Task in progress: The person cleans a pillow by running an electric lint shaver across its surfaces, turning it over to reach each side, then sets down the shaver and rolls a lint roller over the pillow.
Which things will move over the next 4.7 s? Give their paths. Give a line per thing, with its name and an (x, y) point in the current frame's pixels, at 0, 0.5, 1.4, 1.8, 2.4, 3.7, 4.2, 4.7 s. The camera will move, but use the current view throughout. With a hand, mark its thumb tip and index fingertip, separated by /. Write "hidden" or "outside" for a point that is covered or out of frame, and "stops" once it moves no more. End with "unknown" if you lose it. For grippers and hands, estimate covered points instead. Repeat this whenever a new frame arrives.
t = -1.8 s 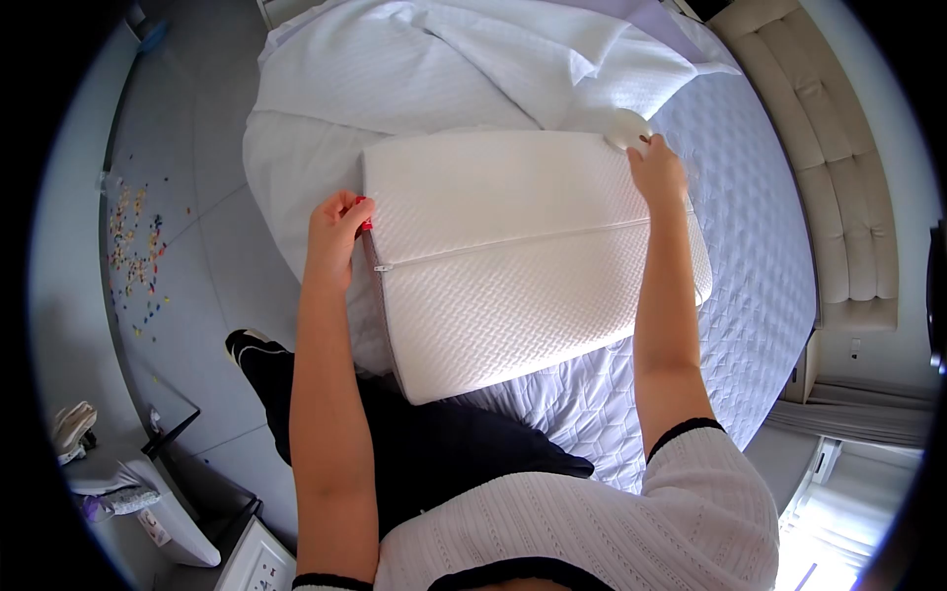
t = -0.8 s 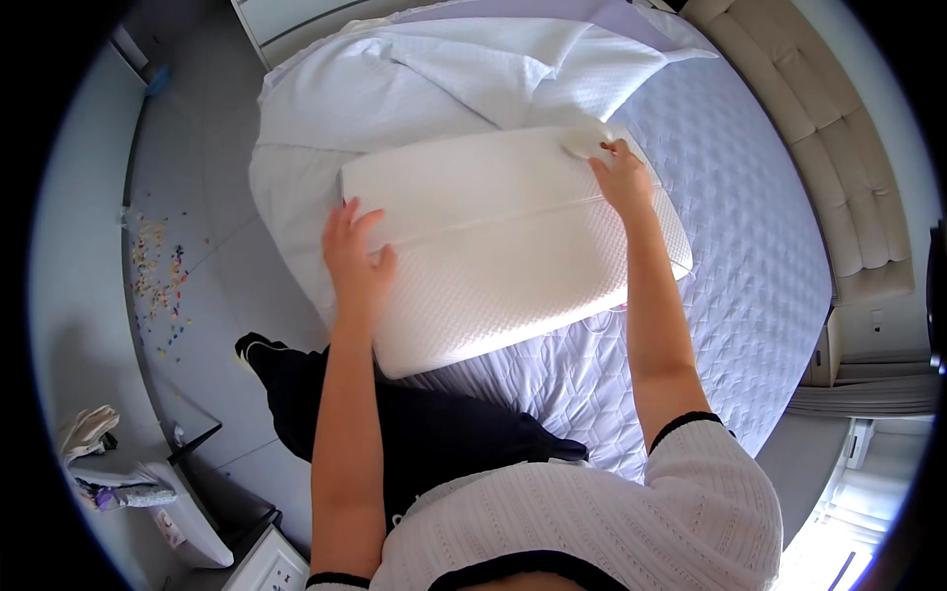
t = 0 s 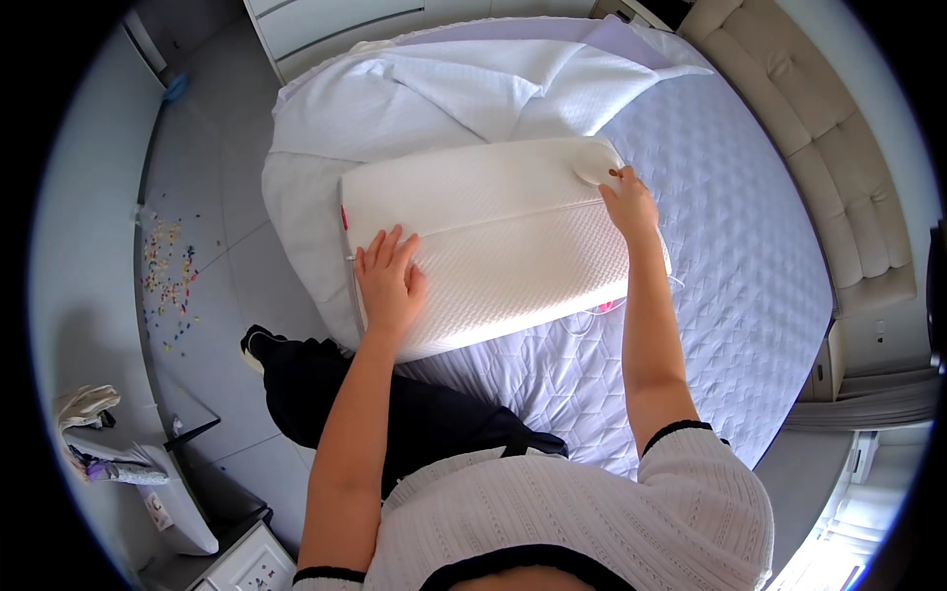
white electric lint shaver: (605, 167) (456, 190) (506, 161) (478, 170) (575, 155) (465, 189) (580, 175) (527, 185)
right hand: (599, 187)/(612, 173) (470, 223)/(473, 195) (509, 190)/(517, 164) (489, 196)/(494, 168) (574, 177)/(584, 156) (477, 222)/(482, 190) (584, 203)/(592, 179) (529, 217)/(539, 188)

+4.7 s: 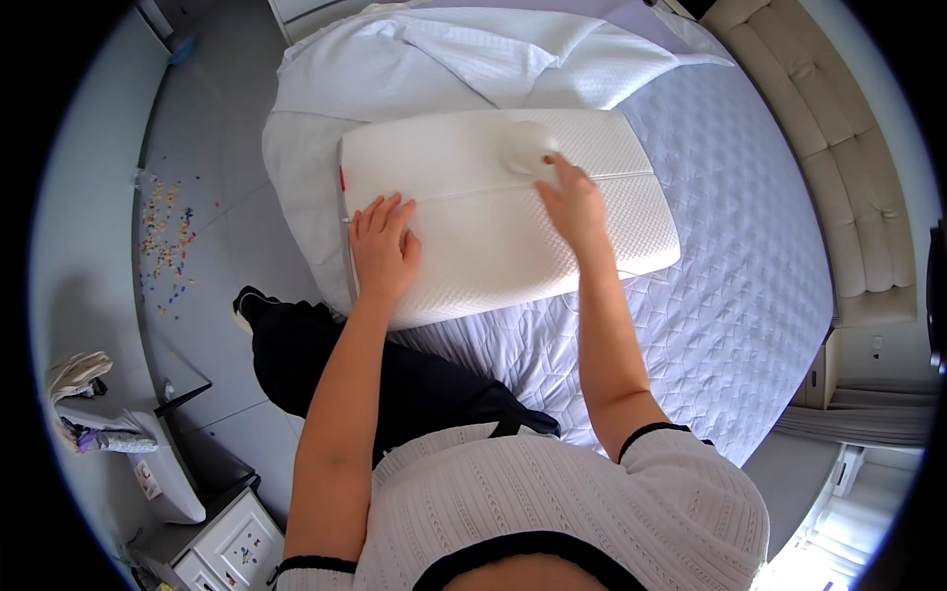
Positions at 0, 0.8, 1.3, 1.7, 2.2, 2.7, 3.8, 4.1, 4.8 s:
white electric lint shaver: (537, 152) (649, 164) (493, 181) (552, 172) (653, 172) (472, 187) (523, 198) (522, 201) (592, 191)
right hand: (538, 186)/(549, 157) (644, 189)/(656, 168) (504, 221)/(514, 183) (560, 207)/(568, 175) (648, 196)/(662, 177) (491, 225)/(499, 186) (532, 243)/(543, 199) (537, 243)/(545, 202) (591, 226)/(608, 192)

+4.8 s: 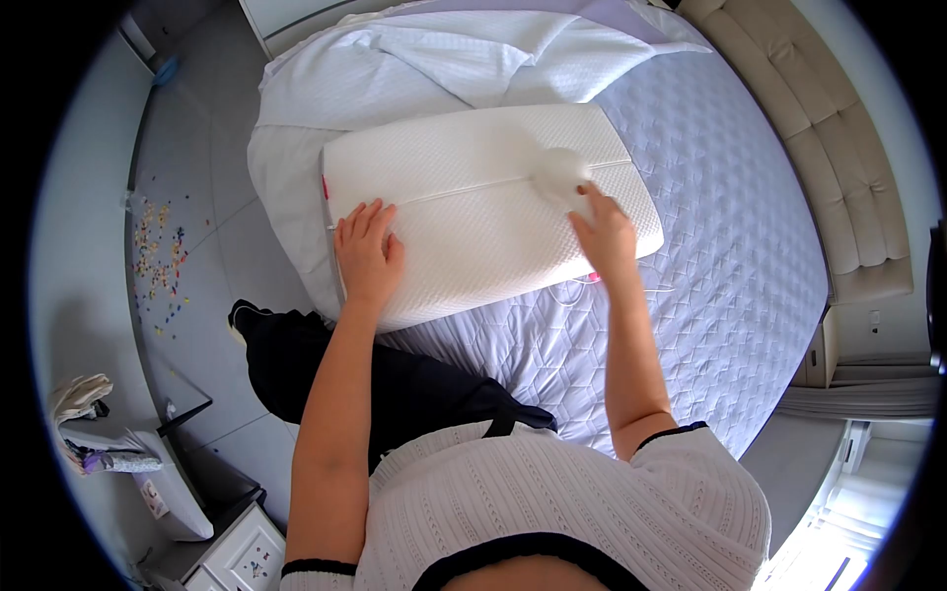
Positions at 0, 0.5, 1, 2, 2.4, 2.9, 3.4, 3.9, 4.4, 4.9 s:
white electric lint shaver: (570, 182) (505, 185) (612, 150) (573, 149) (640, 149) (574, 142) (449, 153) (608, 125) (432, 127) (572, 108)
right hand: (571, 217)/(586, 182) (520, 221)/(524, 184) (607, 176)/(619, 155) (581, 178)/(588, 152) (637, 169)/(649, 152) (581, 169)/(589, 146) (465, 183)/(468, 151) (603, 142)/(615, 126) (456, 154)/(459, 127) (589, 138)/(585, 106)

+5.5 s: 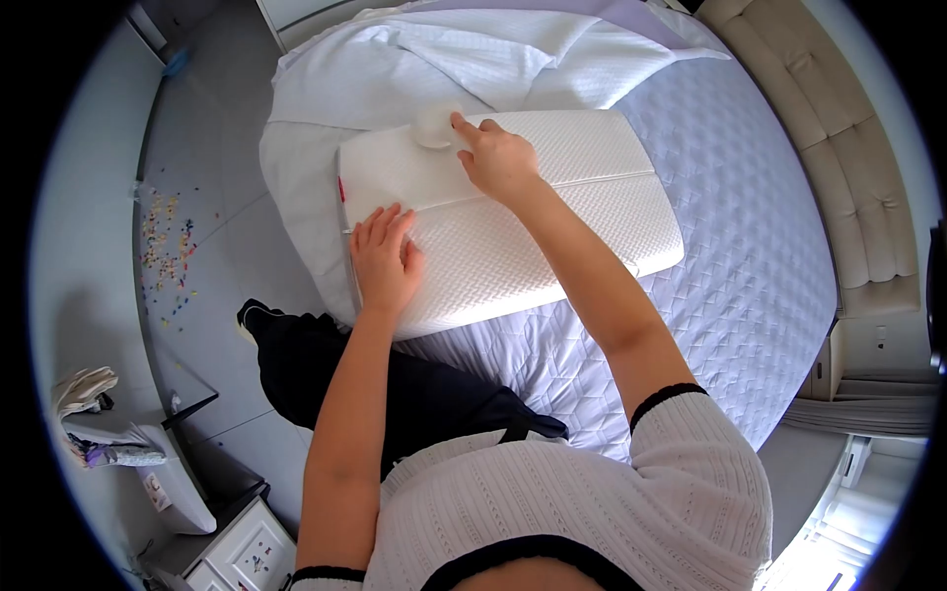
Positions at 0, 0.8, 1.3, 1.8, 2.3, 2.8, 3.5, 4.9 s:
white electric lint shaver: (442, 127) (556, 107) (545, 111) (566, 119) (571, 129) (554, 136) (639, 152) (595, 164)
right hand: (464, 157)/(461, 118) (560, 130)/(575, 111) (552, 134)/(568, 119) (565, 142)/(582, 126) (578, 152)/(589, 133) (560, 161)/(574, 140) (634, 174)/(647, 159) (593, 196)/(608, 174)

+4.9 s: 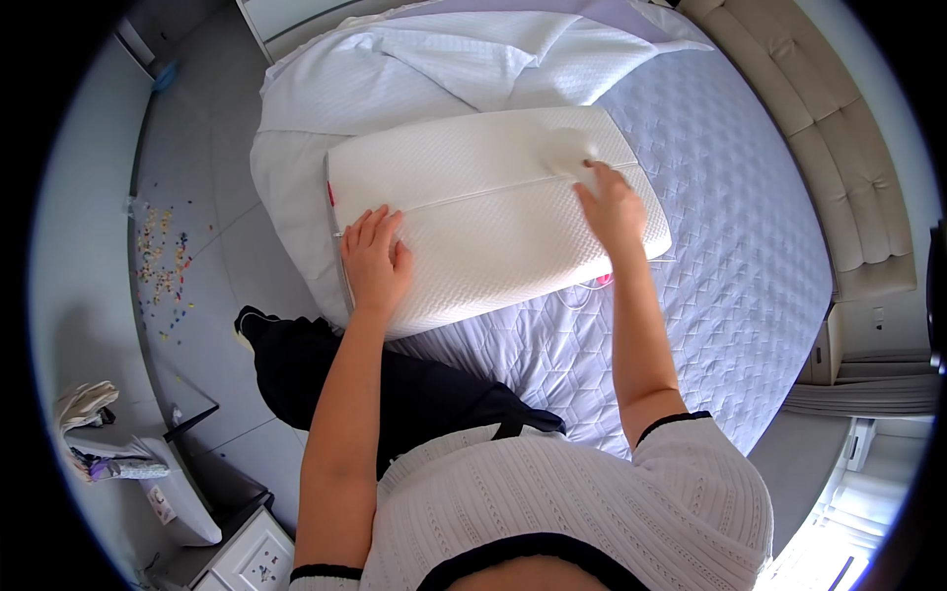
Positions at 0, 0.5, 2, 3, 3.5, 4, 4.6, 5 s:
white quilted pillow: (490, 211) (494, 208) (437, 177) (434, 194) (437, 188) (440, 186) stops
white electric lint shaver: (577, 157) (578, 155) (582, 150) (548, 138) (519, 148) (582, 134) (444, 186) (572, 143)
left hand: (397, 245)/(399, 217) (382, 230)/(357, 196) (273, 257)/(243, 169) (267, 256)/(243, 223) stops
right hand: (576, 188)/(590, 166) (586, 186)/(596, 162) (562, 195)/(572, 182) (526, 203)/(577, 156) (488, 217)/(532, 178) (546, 180)/(591, 158) (445, 247)/(494, 197) (532, 195)/(574, 176)

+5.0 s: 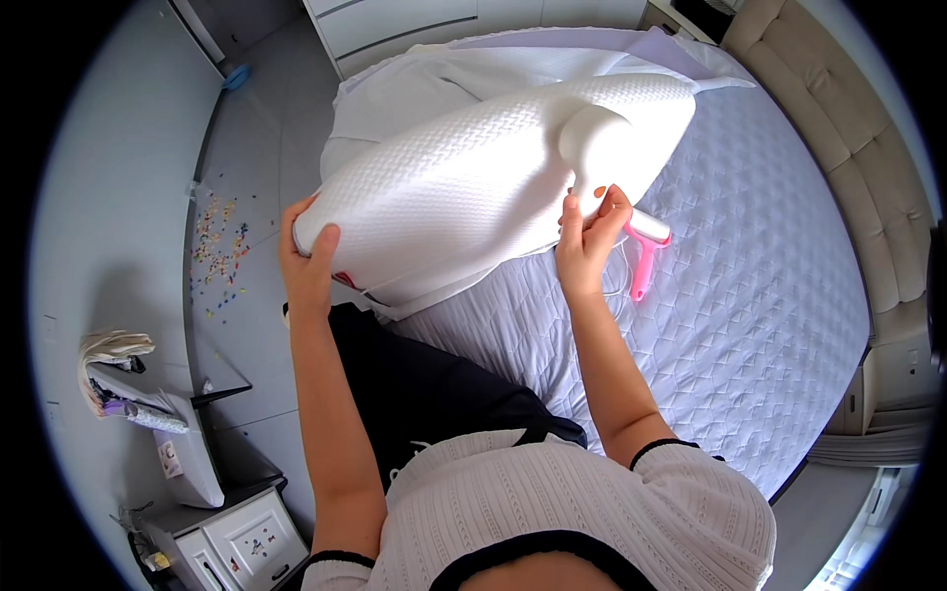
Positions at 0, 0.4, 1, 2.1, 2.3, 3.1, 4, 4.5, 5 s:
white quilted pillow: (488, 182) (497, 180) (491, 180) (475, 190) (482, 183) (457, 216) (454, 198) stops
white electric lint shaver: (598, 157) (442, 225) (684, 136) (504, 178) (371, 239) (314, 217) (289, 180) (291, 171) (310, 152)
left hand: (334, 225)/(318, 200) (334, 226)/(318, 200) (334, 227)/(317, 202) (305, 220)/(318, 200) (303, 219)/(309, 192) (366, 233)/(309, 183) (365, 245)/(312, 202) (369, 250)/(318, 211) (364, 239)/(318, 205)
right hand: (563, 199)/(601, 186) (460, 269)/(486, 220) (657, 160)/(674, 160) (468, 240)/(509, 206) (397, 291)/(422, 228) (365, 224)/(358, 184) (299, 164)/(319, 141) (301, 155)/(325, 140) (346, 149)/(337, 126)

